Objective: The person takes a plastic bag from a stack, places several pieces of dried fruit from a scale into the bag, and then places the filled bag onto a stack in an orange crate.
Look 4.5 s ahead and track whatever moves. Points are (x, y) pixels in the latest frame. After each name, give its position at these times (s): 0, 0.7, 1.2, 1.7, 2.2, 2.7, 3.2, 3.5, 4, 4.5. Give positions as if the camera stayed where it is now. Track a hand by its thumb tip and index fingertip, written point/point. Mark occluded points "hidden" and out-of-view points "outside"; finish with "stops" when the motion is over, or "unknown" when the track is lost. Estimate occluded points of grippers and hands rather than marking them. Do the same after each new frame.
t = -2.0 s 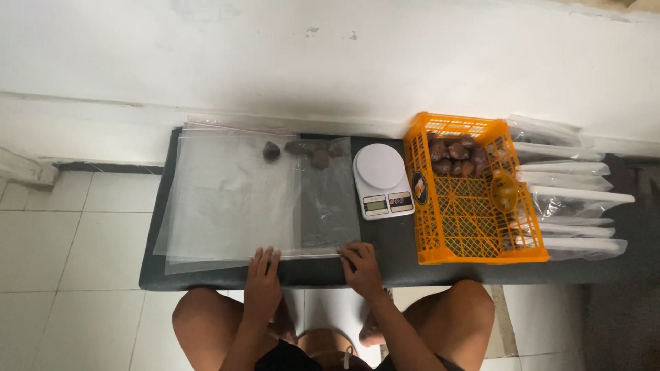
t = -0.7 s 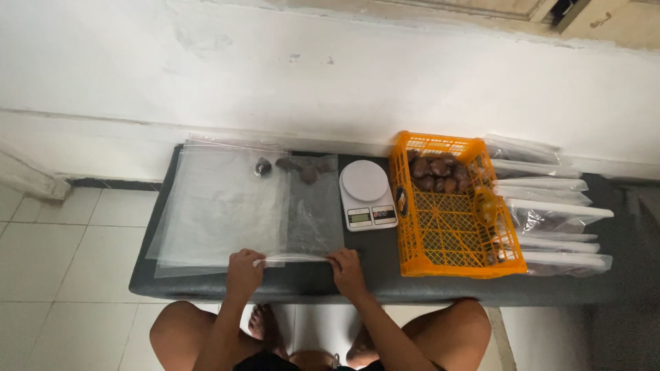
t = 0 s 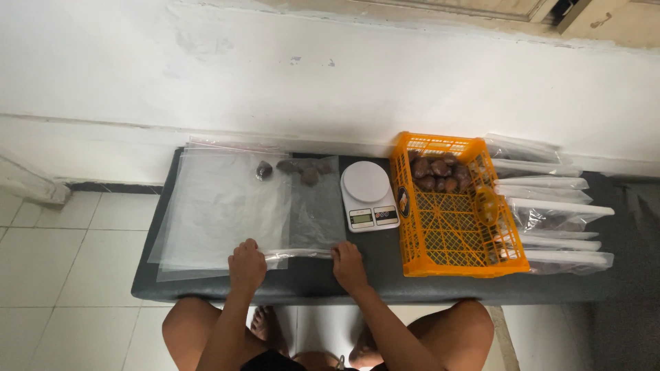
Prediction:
left hand: (257, 253)/(255, 251) (270, 258)/(275, 250) (271, 260)/(272, 249) (271, 260)/(272, 248) (270, 257)/(274, 249) (269, 248)/(269, 245) (272, 249)/(272, 244) (268, 248)/(268, 242) (263, 250)/(266, 246) (261, 248)/(260, 246)

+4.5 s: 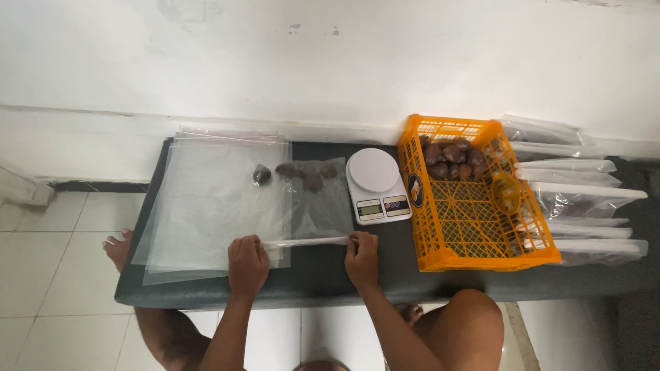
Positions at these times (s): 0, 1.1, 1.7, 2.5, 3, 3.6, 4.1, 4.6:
clear plastic bag of brown fruit: (302, 201) (301, 204) (302, 206) (300, 210) (300, 210) (300, 216) (300, 220) (302, 223)

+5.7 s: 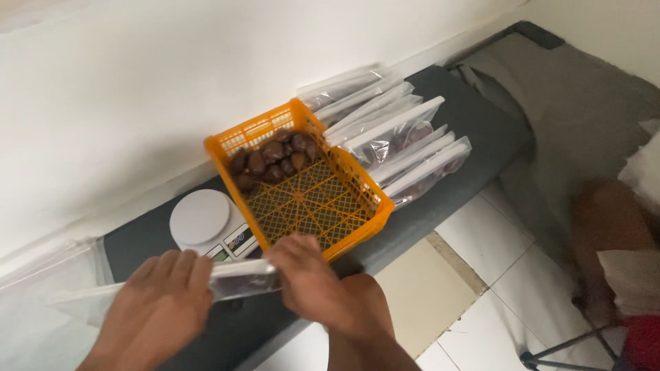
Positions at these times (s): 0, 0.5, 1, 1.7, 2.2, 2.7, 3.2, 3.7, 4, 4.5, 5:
clear plastic bag of brown fruit: (222, 283) (432, 138) (411, 138) (391, 141) stops
left hand: (204, 285)/(203, 280) (423, 146)/(430, 128) (394, 135)/(395, 126) (165, 301)/(151, 277) outside outside outside outside outside outside outside
right hand: (279, 267)/(263, 267) (470, 104)/(467, 106) (442, 111)/(436, 107) (316, 189)/(312, 179) (229, 259)/(244, 208) (240, 260)/(254, 215) (244, 258)/(260, 217) (244, 254)/(258, 214) (248, 252)/(263, 217) (246, 249)/(263, 220) (241, 251)/(260, 224)

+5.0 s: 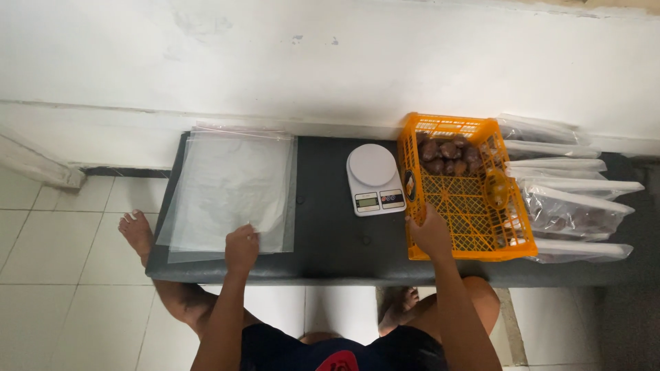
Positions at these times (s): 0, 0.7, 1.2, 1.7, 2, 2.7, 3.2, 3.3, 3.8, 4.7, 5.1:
brown teardrop-shaped fruit: hidden hidden hidden hidden (434, 168) (439, 144) (368, 163) stops
left hand: (256, 234)/(255, 231) (269, 242)/(256, 233) (371, 250)/(348, 220) (375, 254)/(357, 231) (382, 253)/(356, 230) (384, 253)/(355, 225) (381, 254)/(355, 222) (381, 257)/(357, 224) (382, 255)/(357, 223) (377, 255)/(354, 222) (379, 256)/(352, 223)
right hand: (408, 217)/(425, 205) (408, 217)/(425, 205) (407, 216)/(423, 206) (439, 177)/(444, 178) (435, 175)/(443, 161) (437, 145)/(444, 130) (374, 169)/(362, 157) (374, 170)/(362, 160) (387, 154)/(386, 141) (455, 180)/(466, 172) (455, 180)/(462, 173)

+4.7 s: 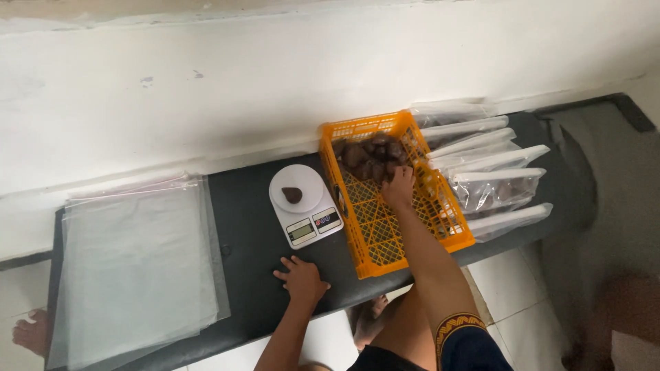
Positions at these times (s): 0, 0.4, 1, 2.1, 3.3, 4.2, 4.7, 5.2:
brown teardrop-shaped fruit: (393, 168) (389, 176) (347, 164) (304, 180) stops
brown teardrop-shaped fruit: hidden hidden hidden (372, 174) (371, 181) (285, 178) stops
left hand: (324, 288)/(292, 258) (328, 287)/(291, 259) (325, 288)/(301, 265) (327, 288)/(302, 265) (328, 287)/(295, 262) (330, 287)/(291, 258) (328, 289)/(299, 262) (329, 287)/(306, 283)
right hand: (385, 181)/(394, 171) (385, 183)/(390, 172) (346, 172)/(341, 155) (302, 185)/(299, 167) (364, 191)/(385, 173) (282, 183)/(283, 169) (290, 175)/(293, 164) (360, 185)/(363, 165)

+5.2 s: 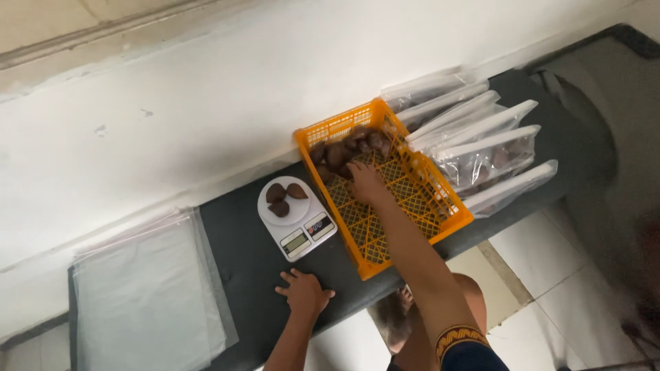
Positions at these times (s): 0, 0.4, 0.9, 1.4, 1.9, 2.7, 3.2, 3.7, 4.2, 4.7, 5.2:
brown teardrop-shaped fruit: (348, 172) (348, 174) (337, 184) (319, 218) (301, 210) (303, 207) (300, 202) stops
brown teardrop-shaped fruit: hidden hidden hidden (328, 173) (328, 173) (328, 173) (328, 173) hidden hidden hidden (360, 200)
left hand: (334, 293)/(311, 293) (333, 294)/(309, 292) (337, 295)/(296, 272) (305, 220)/(304, 213) (299, 208)/(289, 204) (309, 214)/(292, 221) (306, 216)/(295, 216) (350, 170)/(348, 164) (321, 175)/(319, 168) (360, 177)/(348, 162) (361, 207)/(355, 187)
right hand: (347, 184)/(348, 163) (351, 184)/(353, 167) (337, 194)/(341, 173) (322, 229)/(323, 210) (333, 207)/(330, 189) (350, 199)/(349, 185) (364, 194)/(363, 181) (393, 191)/(397, 176) (405, 209)/(410, 192) (434, 195)/(445, 174) (445, 194)/(451, 182)

